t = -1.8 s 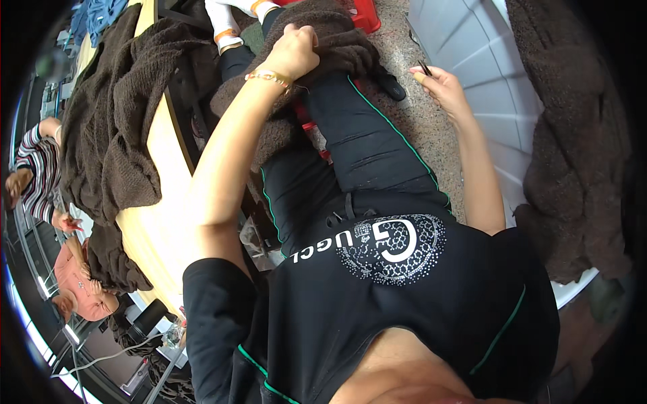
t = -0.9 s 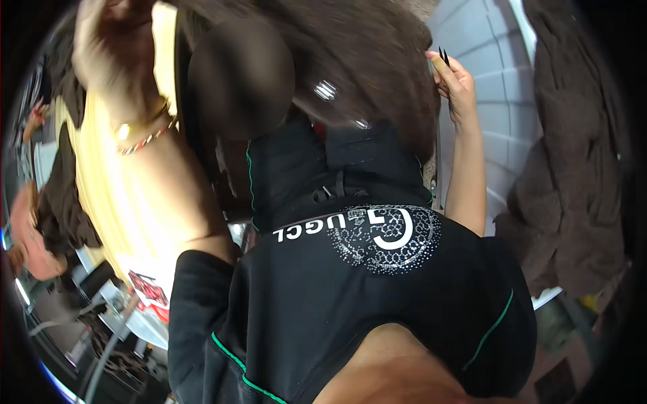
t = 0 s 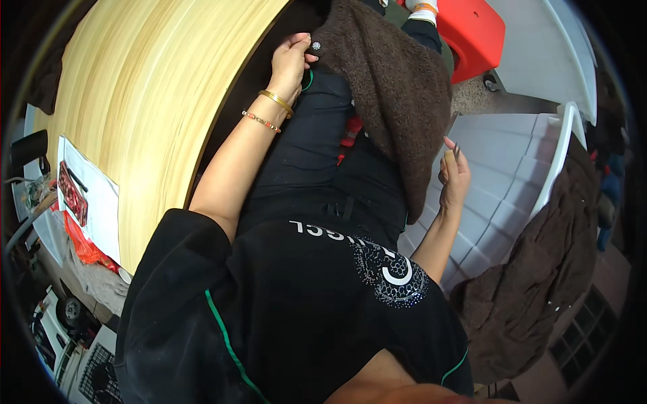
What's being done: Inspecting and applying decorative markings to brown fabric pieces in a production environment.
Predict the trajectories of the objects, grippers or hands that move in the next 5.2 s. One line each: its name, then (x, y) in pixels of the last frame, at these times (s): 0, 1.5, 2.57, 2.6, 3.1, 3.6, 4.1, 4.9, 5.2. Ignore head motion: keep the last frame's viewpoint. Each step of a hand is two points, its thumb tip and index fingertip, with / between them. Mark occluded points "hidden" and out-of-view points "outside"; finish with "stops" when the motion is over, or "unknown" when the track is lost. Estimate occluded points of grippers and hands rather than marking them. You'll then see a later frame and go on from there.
small black thread snips: (456, 153) (366, 53) (343, 38) (343, 38) (340, 36) (339, 39) (348, 30) (480, 99) (448, 105)
brown knit cardigan with buttons: (396, 86) (368, 65) (374, 84) (374, 84) (373, 84) (374, 86) (374, 87) (397, 95) (387, 85)
left hand: (308, 37)/(309, 35) (310, 41)/(321, 39) (314, 43)/(321, 42) (314, 43)/(320, 42) (313, 42)/(319, 42) (315, 43)/(320, 43) (302, 34)/(307, 37) (330, 71)/(329, 65) (326, 69)/(324, 65)
right hand: (448, 149)/(445, 140) (362, 63)/(367, 46) (341, 46)/(341, 34) (342, 45)/(341, 33) (339, 44)/(335, 32) (338, 47)/(335, 35) (344, 38)/(342, 27) (462, 96)/(460, 92) (423, 102)/(434, 90)

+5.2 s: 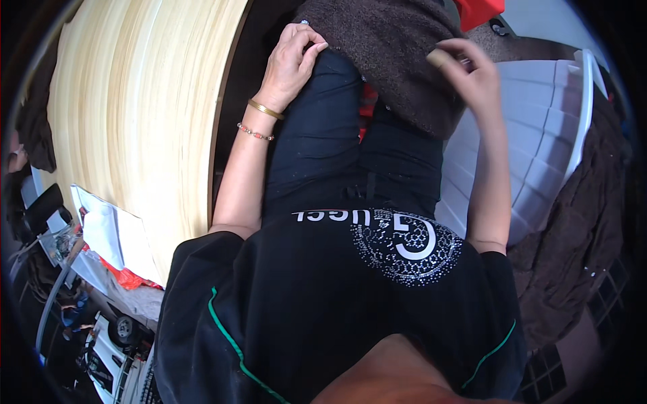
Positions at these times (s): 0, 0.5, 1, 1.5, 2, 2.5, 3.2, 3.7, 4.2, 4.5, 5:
small black thread snips: (465, 63) (432, 84) (434, 85) (404, 62) (367, 45) (362, 37) (358, 44) (367, 38) (457, 60) (464, 56) (462, 59)
brown knit cardigan with buttons: (394, 50) (389, 45) (393, 44) (388, 34) (375, 22) (375, 13) (358, 19) (381, 67) (421, 37) (419, 30) (417, 33)
left hand: (323, 46)/(319, 42) (308, 43)/(308, 38) (338, 57)/(335, 41) (338, 54)/(337, 40) (330, 36)/(328, 33) (328, 40)/(328, 33) (327, 37)/(326, 36) (328, 34)/(327, 33) outside (407, 40)/(409, 27) (423, 59)/(423, 47)
right hand: (438, 63)/(446, 47) (424, 89)/(422, 82) (425, 88)/(420, 81) (398, 72)/(394, 47) (370, 56)/(365, 35) (369, 46)/(363, 29) (368, 52)/(362, 33) (371, 50)/(367, 32) (438, 61)/(437, 60) (452, 58)/(458, 71) (449, 63)/(454, 74)

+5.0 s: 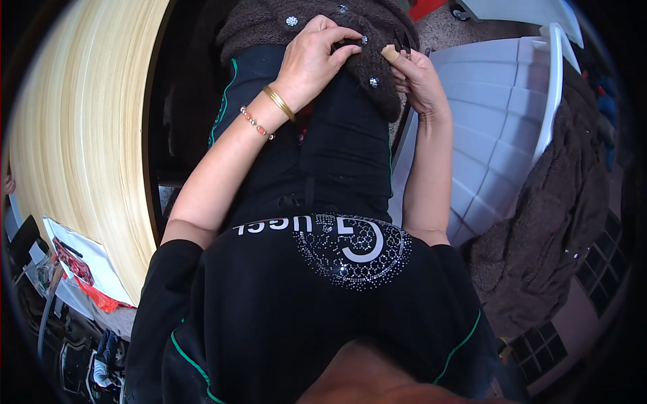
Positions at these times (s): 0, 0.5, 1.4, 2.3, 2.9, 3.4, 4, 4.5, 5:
small black thread snips: (402, 43) (394, 52) (356, 60) (352, 62) (370, 43) (404, 58) (401, 62) (413, 98) (384, 93)
brown knit cardigan with buttons: (349, 22) (345, 28) (327, 26) (325, 23) (336, 52) (366, 47) (347, 40) (354, 54) (356, 48)
left hand: (357, 49)/(356, 37) (338, 52)/(336, 47) (323, 53)/(323, 50) (323, 56)/(322, 52) (311, 44)/(316, 42) (342, 34)/(349, 26) (365, 78)/(363, 69) (364, 80)/(366, 79) (359, 84)/(364, 79)
right hand: (387, 49)/(393, 61) (378, 56)/(373, 47) (363, 71)/(345, 51) (360, 72)/(344, 50) (366, 63)/(362, 39) (389, 62)/(386, 64) (389, 64)/(386, 71) (395, 99)/(400, 77) (390, 105)/(393, 85)

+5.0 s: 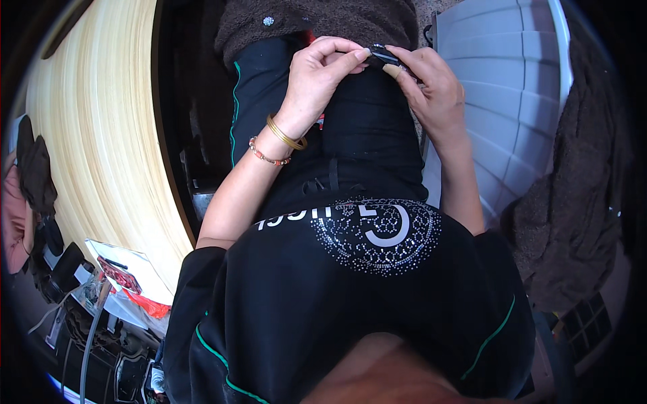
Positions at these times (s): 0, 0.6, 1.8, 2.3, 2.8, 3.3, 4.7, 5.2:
small black thread snips: (387, 58) (399, 58) (457, 58) (459, 58) (455, 46) hidden hidden (618, 201)
brown knit cardigan with buttons: (339, 18) (340, 11) outside hidden hidden hidden hidden hidden
brown knit cardigan with buttons: hidden hidden hidden hidden hidden (622, 188) hidden (609, 149)
left hand: (359, 54)/(364, 49) (297, 37)/(275, 12) unknown
right hand: (396, 68)/(393, 48) (401, 67)/(400, 48) (448, 59)/(454, 42) (452, 55)/(458, 42) (449, 50)/(456, 34) unknown

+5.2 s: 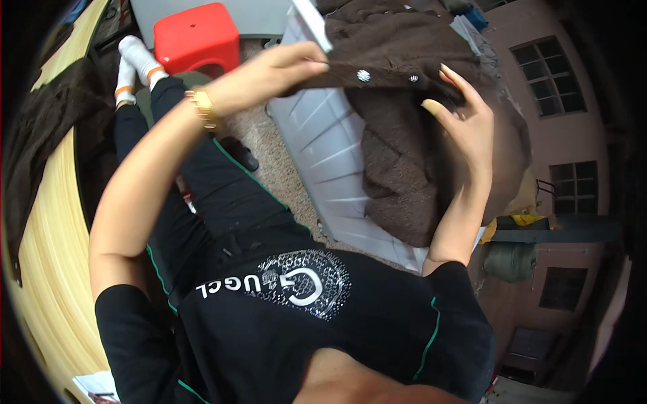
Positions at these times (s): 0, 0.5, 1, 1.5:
small black thread snips: (450, 94) (408, 99) (203, 94) (137, 213)
brown knit cardigan with buttons: (394, 76) (303, 79) (120, 200) (119, 269)
left hand: (326, 72)/(323, 76) (134, 142)/(135, 144) (54, 264)/(59, 260) (72, 311)/(76, 306)
right hand: (431, 103)/(446, 73) (396, 101)/(388, 77) (185, 120)/(183, 122) (134, 230)/(135, 230)

